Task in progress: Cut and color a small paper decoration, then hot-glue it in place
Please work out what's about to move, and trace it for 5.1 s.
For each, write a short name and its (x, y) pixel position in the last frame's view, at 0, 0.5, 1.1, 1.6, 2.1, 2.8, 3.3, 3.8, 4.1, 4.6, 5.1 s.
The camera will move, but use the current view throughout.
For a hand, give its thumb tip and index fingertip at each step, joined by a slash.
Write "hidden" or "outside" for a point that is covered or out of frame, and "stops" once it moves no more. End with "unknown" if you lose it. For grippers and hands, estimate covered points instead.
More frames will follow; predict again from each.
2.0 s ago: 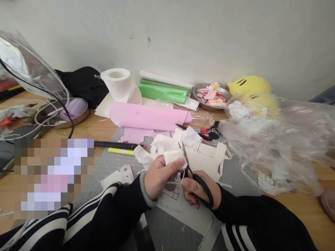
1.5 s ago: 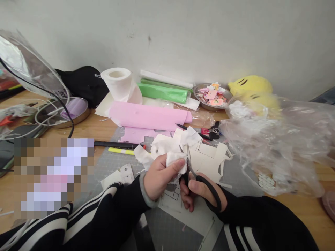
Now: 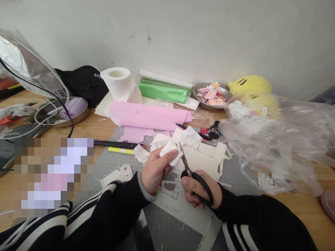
small white paper piece: (171, 154) (174, 155) (171, 152) (172, 153) (174, 157) (176, 159) (175, 161) (173, 155) (171, 154) (171, 154) (173, 158)
left hand: (178, 149)/(169, 164) (184, 154)/(171, 165) (181, 149)/(173, 169) (183, 153)/(175, 170) (185, 157)/(173, 173) (185, 158)/(174, 171) (184, 156)/(176, 168) (180, 152)/(176, 163) (179, 151)/(174, 159) (180, 151)/(175, 159) (183, 154)/(175, 159)
right hand: (177, 182)/(193, 196) (184, 181)/(194, 199) (179, 180)/(197, 201) (173, 184)/(194, 200) (176, 182)/(191, 199) (183, 180)/(189, 195) (192, 180)/(192, 198) (185, 174)/(196, 193) (199, 167)/(195, 187) (185, 179)/(181, 193) (180, 178)/(192, 195)

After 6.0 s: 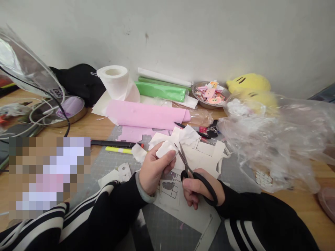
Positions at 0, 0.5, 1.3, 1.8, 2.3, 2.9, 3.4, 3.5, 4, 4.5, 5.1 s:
black-handled scissors: (188, 169) (187, 170) (187, 173) (187, 173) (189, 167) (199, 155) (188, 142) stops
small white paper piece: (166, 150) (167, 151) (169, 153) (169, 153) (172, 155) (174, 156) (182, 166) (182, 165) (182, 161) (181, 163) (183, 165)
left hand: (177, 149)/(170, 157) (178, 151)/(170, 158) (179, 153)/(170, 160) (180, 155)/(170, 162) (180, 158)/(172, 166) (185, 158)/(179, 162) (183, 162)/(183, 162) (182, 161)/(185, 161) (171, 146)/(170, 144) (188, 161)/(183, 157) (189, 163)/(185, 156)
right hand: (179, 182)/(192, 200) (175, 179)/(194, 196) (180, 183)/(193, 201) (175, 184)/(194, 201) (186, 179)/(187, 193) (182, 162)/(182, 163) (189, 155)/(194, 143) (193, 154)/(193, 145) (189, 155)/(189, 164) (187, 159)/(185, 158) (196, 158)/(195, 164)

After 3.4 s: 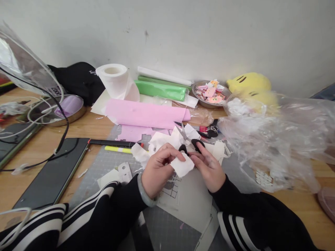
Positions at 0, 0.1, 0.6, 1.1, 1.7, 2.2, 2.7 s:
left hand: (183, 162)/(184, 161) (182, 161)/(185, 160) (171, 146)/(170, 143) (189, 161)/(183, 156) (190, 162)/(185, 156) (189, 161)/(182, 156) (185, 156)/(183, 157)
right hand: (190, 155)/(194, 143) (193, 154)/(193, 145) (189, 155)/(189, 163) (187, 159)/(185, 157) (196, 158)/(195, 163) (182, 166)/(188, 169) (184, 164)/(190, 174)

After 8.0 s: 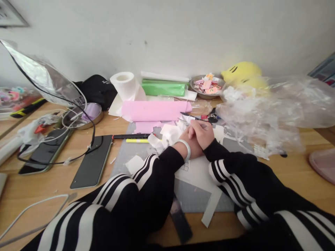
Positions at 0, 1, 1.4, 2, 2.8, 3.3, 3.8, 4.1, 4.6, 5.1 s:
small white paper piece: hidden (189, 150) (189, 149) (188, 144) (190, 152) (192, 158) (192, 158) (192, 158) (191, 167) (190, 170)
pink and white pen: hidden hidden hidden hidden (204, 117) (200, 138) (203, 129) (202, 128) (212, 137) (222, 156)
left hand: (213, 137)/(211, 131) (190, 158)/(191, 143) (188, 155)/(191, 145) (183, 139)/(184, 147) (202, 166)/(191, 167) (182, 138)/(186, 138) (186, 144)/(187, 148) (189, 145)/(188, 146) (193, 177)/(186, 163) (192, 178)/(185, 165)
right hand: (190, 119)/(193, 135) (188, 124)/(191, 140) (194, 122)/(192, 127) (200, 120)/(197, 124) (209, 118)/(208, 120) (215, 109)/(212, 119) (182, 138)/(186, 142) (189, 128)/(191, 138) (189, 141)/(199, 145) (194, 161)/(197, 163)

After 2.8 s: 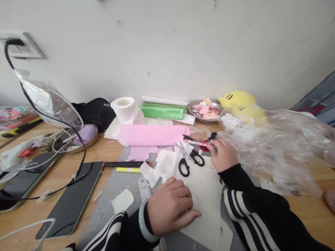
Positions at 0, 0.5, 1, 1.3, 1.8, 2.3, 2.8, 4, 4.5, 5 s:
small white paper piece: (187, 192) (190, 201) (190, 201) (190, 201) (188, 211) (187, 216) (183, 215) (182, 211) (183, 215) (182, 211)
pink and white pen: (202, 144) (198, 174) (201, 163) (200, 162) (211, 177) (224, 203) (224, 223) (224, 226) (222, 221) (226, 227)
left hand: (201, 214)/(188, 213) (178, 174)/(182, 173) (183, 181)/(184, 185) (186, 183)/(184, 182) (190, 225)/(182, 203) (190, 227)/(181, 206) (186, 224)/(182, 204) (185, 220)/(182, 203) stops
right hand: (208, 146)/(207, 148) (213, 142)/(211, 152) (178, 174)/(183, 178) (185, 164)/(188, 174) (185, 180)/(197, 184) (191, 206)/(195, 208) (192, 214)/(194, 215) (191, 219)/(191, 220) (191, 213)/(190, 212) (192, 221)/(190, 222)

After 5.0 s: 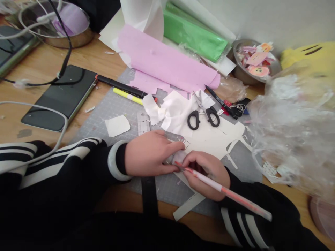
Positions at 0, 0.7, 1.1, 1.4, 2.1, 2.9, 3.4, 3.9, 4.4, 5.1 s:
right hand: (186, 169)/(184, 169) (189, 165)/(185, 164) (187, 166)/(184, 164) (190, 163)/(186, 162) (186, 165)/(182, 162) (183, 170)/(178, 168) (183, 168)/(177, 163) (185, 168)/(178, 163) (183, 167)/(177, 163) (182, 167)/(177, 163)

